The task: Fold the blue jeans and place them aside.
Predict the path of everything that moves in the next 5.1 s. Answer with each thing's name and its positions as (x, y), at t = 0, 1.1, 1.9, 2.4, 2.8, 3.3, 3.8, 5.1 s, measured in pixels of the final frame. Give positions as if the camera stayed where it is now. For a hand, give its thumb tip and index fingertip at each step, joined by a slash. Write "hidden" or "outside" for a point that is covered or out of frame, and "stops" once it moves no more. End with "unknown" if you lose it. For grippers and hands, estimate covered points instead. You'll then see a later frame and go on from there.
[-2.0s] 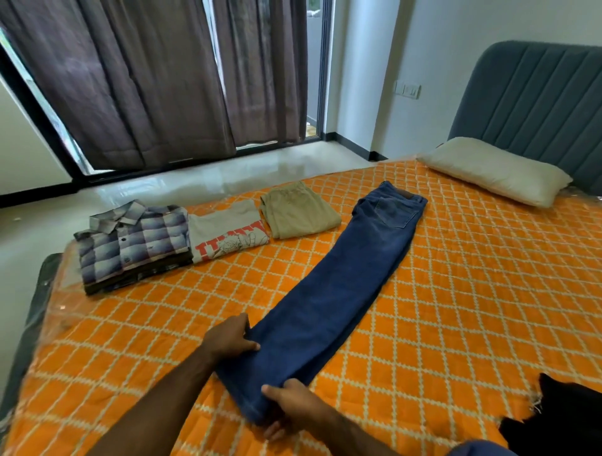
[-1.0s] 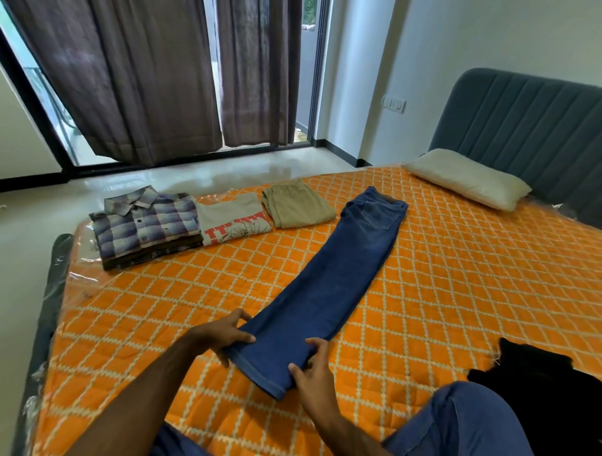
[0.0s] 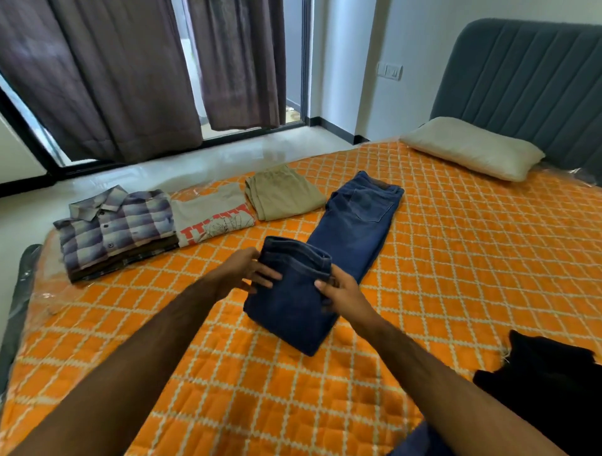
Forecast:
blue jeans: (334, 254) (340, 256) (340, 334) (342, 313) (342, 310) (336, 322) (339, 313) (330, 342)
left hand: (256, 254)/(274, 262) (287, 313)/(274, 315) (301, 377)/(296, 377) (303, 325)/(305, 349) (310, 296)/(302, 295) (309, 298)/(298, 327) (311, 302)/(304, 318) (286, 353)/(278, 356)
right hand: (316, 282)/(312, 266) (301, 350)/(285, 314) (318, 430)/(293, 411) (358, 297)/(345, 290) (348, 276)/(328, 270) (297, 285)/(308, 265) (322, 261)/(327, 241) (344, 427)/(309, 386)

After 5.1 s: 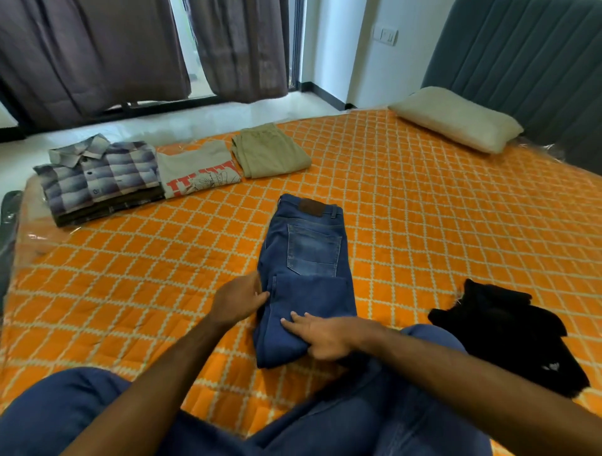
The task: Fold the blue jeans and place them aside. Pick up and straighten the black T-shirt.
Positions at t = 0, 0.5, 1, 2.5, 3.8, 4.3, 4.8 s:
blue jeans: (306, 280) (304, 293) (297, 277) (284, 237) (260, 138) stops
black printed T-shirt: (510, 334) (510, 334) (510, 334) (510, 334) (510, 334) (510, 334) (469, 341)
right hand: (313, 346)/(285, 316) (316, 291)/(296, 290) (302, 247)/(300, 234) (303, 231)/(312, 212) (263, 150)/(271, 135) (369, 222)/(381, 204) (496, 319)/(523, 314)

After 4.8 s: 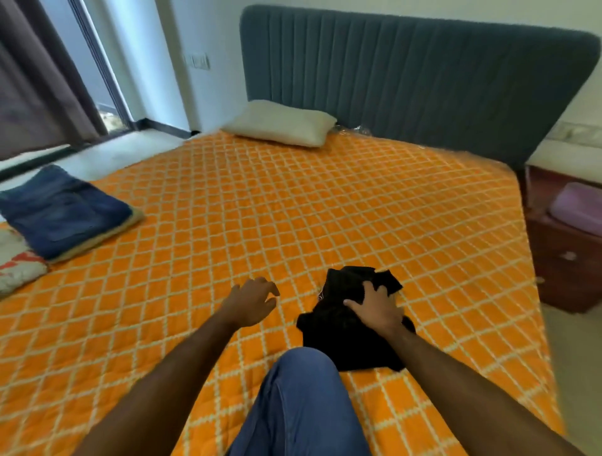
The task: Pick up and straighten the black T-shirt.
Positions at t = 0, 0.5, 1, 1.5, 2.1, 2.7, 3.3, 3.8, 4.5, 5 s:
black printed T-shirt: (350, 322) (260, 250) (60, 245) (34, 294) (56, 353) (56, 348) (41, 355) (28, 351) outside (28, 287)
left hand: (276, 299)/(277, 292) (243, 249)/(232, 239) outside outside outside outside outside outside outside outside
right hand: (347, 301)/(367, 284) (256, 207)/(255, 210) (83, 84)/(86, 85) (67, 87)/(70, 90) (153, 203)/(146, 183) (134, 208)/(146, 212) (128, 210)/(133, 195) (137, 230)/(141, 235) (97, 54)/(67, 40) (205, 226)/(193, 228)

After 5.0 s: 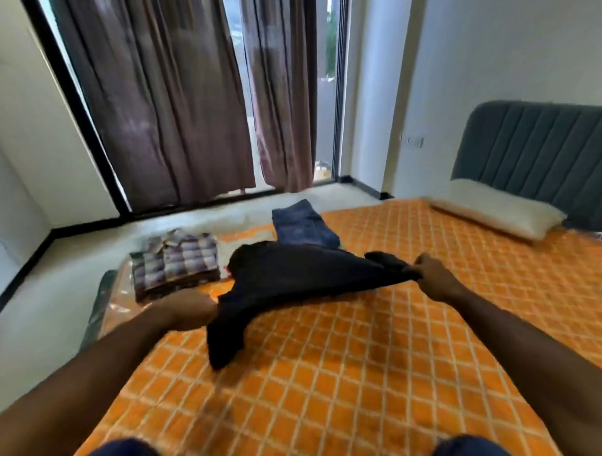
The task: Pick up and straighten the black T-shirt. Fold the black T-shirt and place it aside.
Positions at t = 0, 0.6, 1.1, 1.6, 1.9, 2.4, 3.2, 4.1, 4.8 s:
black printed T-shirt: (296, 273) (322, 307) (316, 324) (316, 332) (314, 337) (320, 347) (332, 328) (325, 327) (284, 331)
left hand: (204, 311)/(200, 314) (250, 360)/(253, 333) (207, 383)/(204, 392) (256, 392)/(267, 362) (240, 399)/(248, 386) (244, 415)/(255, 385) (252, 299)/(260, 299) (231, 355)/(217, 327) (206, 357)/(194, 354)
right hand: (417, 278)/(405, 276) (408, 370)/(395, 349) (419, 377)/(411, 368) (415, 398)/(408, 385) (436, 400)/(426, 402) (447, 413)/(427, 410) (441, 343)/(420, 347) (312, 332)/(307, 321) (248, 305)/(246, 305)

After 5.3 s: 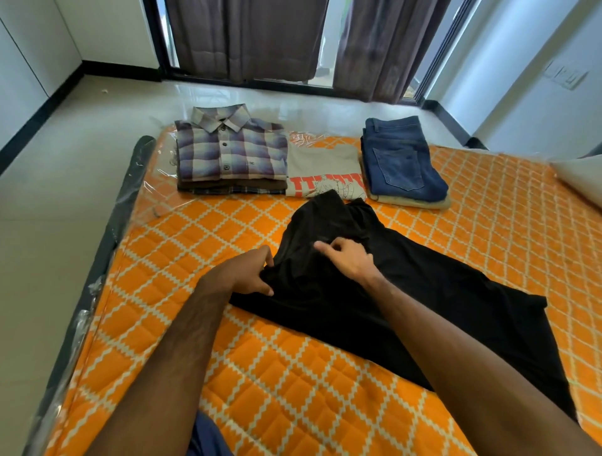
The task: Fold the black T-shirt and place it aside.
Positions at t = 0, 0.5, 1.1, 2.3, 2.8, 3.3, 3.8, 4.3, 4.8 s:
black printed T-shirt: (376, 306) (376, 301) (378, 301) (380, 301) (397, 301) (406, 307) (401, 305) (401, 305) (407, 324)
left hand: (272, 293)/(271, 266) (253, 275)/(265, 279) (270, 277)/(258, 276) (310, 257)/(307, 272) (283, 267)/(281, 274) (302, 271)/(300, 255) (323, 311)/(330, 280) (310, 320)/(346, 300) (289, 347)/(335, 328)
right hand: (318, 243)/(326, 251) (322, 224)/(323, 225) (331, 217)/(331, 203) (319, 232)/(321, 232) (337, 305)/(314, 287) (343, 281)/(346, 269) (338, 314)/(342, 278) (474, 402)/(456, 353) (523, 443)/(495, 378)

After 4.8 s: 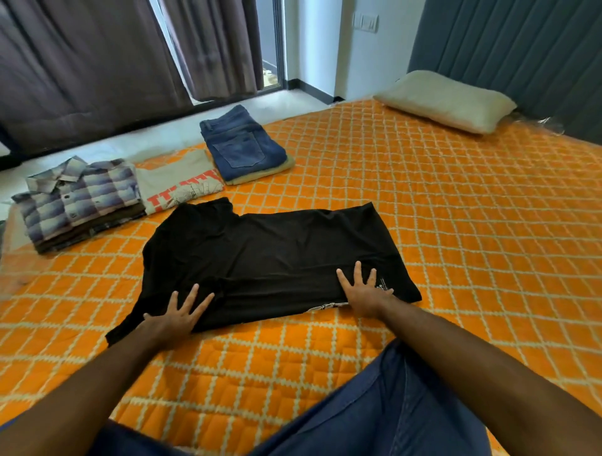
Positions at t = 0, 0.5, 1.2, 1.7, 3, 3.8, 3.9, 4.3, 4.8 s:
black printed T-shirt: (273, 265) (271, 287) (272, 291) (272, 291) (248, 298) (271, 285) (267, 286) (277, 298) (266, 301)
left hand: (177, 327)/(211, 295) (216, 299)/(221, 294) (290, 257)/(291, 238) (187, 267)/(179, 260) (169, 265)/(181, 244) (199, 226)/(195, 225) (197, 230)/(191, 231) (181, 284)/(185, 283) (156, 305)/(162, 293)
right hand: (366, 301)/(340, 270) (348, 275)/(339, 264) (318, 241)/(314, 223) (242, 275)/(228, 258) (270, 228)/(280, 224) (370, 220)/(361, 214) (374, 224)/(366, 217) (387, 270)/(361, 251) (288, 280)/(274, 274)

